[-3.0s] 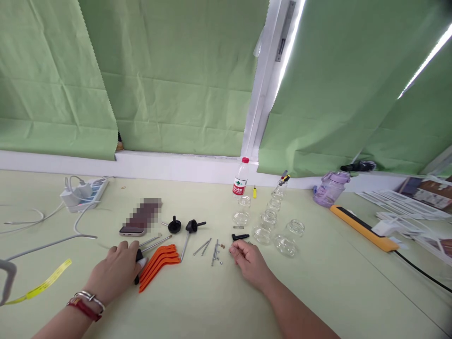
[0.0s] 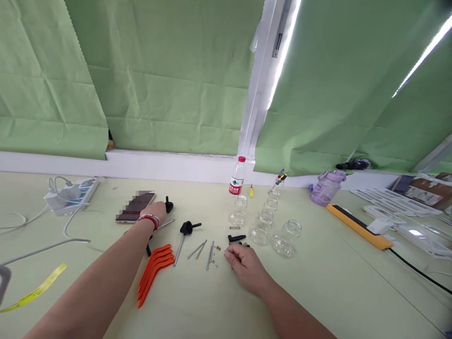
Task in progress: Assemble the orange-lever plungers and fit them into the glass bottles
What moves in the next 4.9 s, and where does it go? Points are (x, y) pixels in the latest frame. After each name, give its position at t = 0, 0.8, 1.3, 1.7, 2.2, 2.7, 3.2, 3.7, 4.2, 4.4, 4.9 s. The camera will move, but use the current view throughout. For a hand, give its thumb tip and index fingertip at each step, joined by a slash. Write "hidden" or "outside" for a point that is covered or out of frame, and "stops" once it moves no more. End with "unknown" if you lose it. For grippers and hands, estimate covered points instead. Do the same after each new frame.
black plunger head with metal rod: hidden (194, 237) (201, 255) (189, 267) (189, 269) (189, 268) (189, 270) (190, 269) (190, 267) (191, 264) (191, 263)
small metal fitting: (218, 248) (218, 248) (218, 248) (218, 248) (218, 248) (218, 248) (233, 269) (230, 270) (229, 266) (229, 262) (228, 260)
right hand: (227, 252)/(231, 264) (222, 265)/(213, 259) (223, 261)/(221, 271) (226, 250)/(221, 257) (220, 248)/(218, 253) (222, 247)/(218, 254) (233, 269)/(235, 270) (229, 270)/(232, 270) (229, 266)/(231, 268) (228, 261)/(231, 262) (228, 259)/(230, 261)

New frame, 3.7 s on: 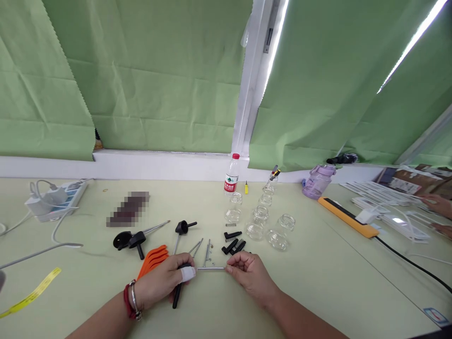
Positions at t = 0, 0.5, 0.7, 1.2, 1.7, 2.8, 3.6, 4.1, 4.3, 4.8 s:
small metal fitting: (227, 267) (225, 263) (225, 259) (225, 258) (225, 262) (226, 263) hidden hidden hidden hidden
right hand: (225, 267)/(228, 267) (225, 263)/(228, 265) (225, 258)/(227, 259) (225, 256)/(227, 258) (224, 261)/(226, 263) (226, 255)/(229, 272) (227, 253)/(229, 272) (224, 260)/(227, 267) (226, 257)/(229, 272) (225, 260)/(227, 264)

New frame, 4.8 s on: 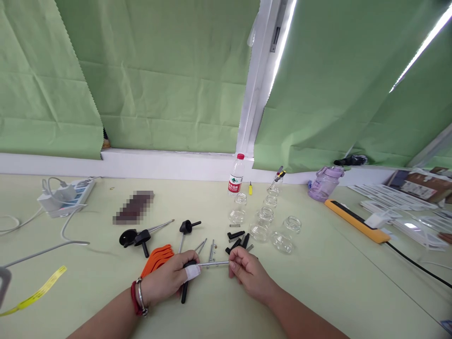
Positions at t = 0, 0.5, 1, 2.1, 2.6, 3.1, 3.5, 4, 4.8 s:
black plunger head with metal rod: (191, 265) (191, 266) (190, 265) (191, 265) (190, 266) (191, 266) (191, 269) (191, 269) (149, 225)
left hand: (202, 266)/(199, 272) (202, 267)/(199, 273) (203, 267)/(199, 273) (202, 267)/(199, 273) (203, 266)/(199, 273) (203, 269)/(199, 272) (200, 283)/(199, 271) (200, 284)/(199, 273) (153, 229)/(156, 221)

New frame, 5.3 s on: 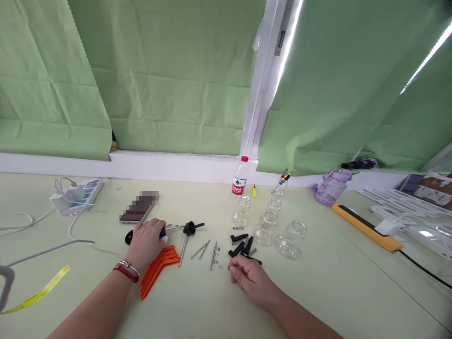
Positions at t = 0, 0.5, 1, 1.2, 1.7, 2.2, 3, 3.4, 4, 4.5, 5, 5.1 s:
black plunger head with metal rod: (189, 229) (189, 229) (192, 233) (191, 235) (188, 235) (181, 265) (186, 282) (183, 277) (189, 283) stops
small metal fitting: (218, 249) (218, 249) (218, 249) (218, 249) (218, 249) (218, 249) (219, 250) (233, 251) (233, 270) stops
left hand: (159, 237)/(167, 227) (169, 236)/(177, 226) (182, 240)/(196, 234) (179, 241)/(194, 235) (191, 241)/(191, 220) (188, 277)/(186, 260) (174, 294)/(196, 287) (167, 294)/(193, 284) (189, 302)/(199, 290) (191, 302)/(200, 290) stops
right hand: (232, 267)/(231, 276) (233, 270)/(232, 276) (234, 273)/(228, 271) (233, 273)/(228, 273) (233, 274)/(228, 274) (225, 252)/(219, 256) (227, 250)/(222, 255) (235, 251)/(234, 253) (232, 266)/(234, 268) (231, 267)/(234, 273) stops

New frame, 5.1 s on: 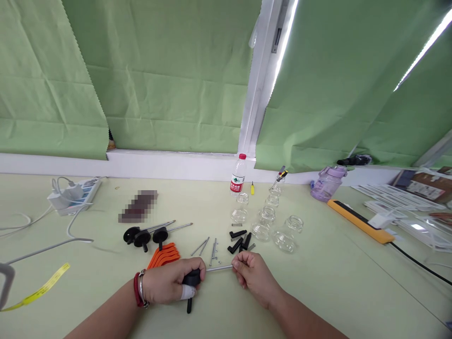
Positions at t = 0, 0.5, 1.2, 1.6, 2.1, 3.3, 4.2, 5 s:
black plunger head with metal rod: (192, 277) (193, 277) (194, 266) stops
left hand: (193, 296)/(203, 283) (196, 294)/(203, 282) (203, 277)/(206, 267) stops
right hand: (231, 259)/(235, 269) (230, 257)/(238, 270) (234, 256)/(235, 259) (234, 257)/(235, 258) (235, 258)/(236, 260) (229, 284)/(223, 290) (235, 259)/(234, 260) (235, 256)/(238, 265)

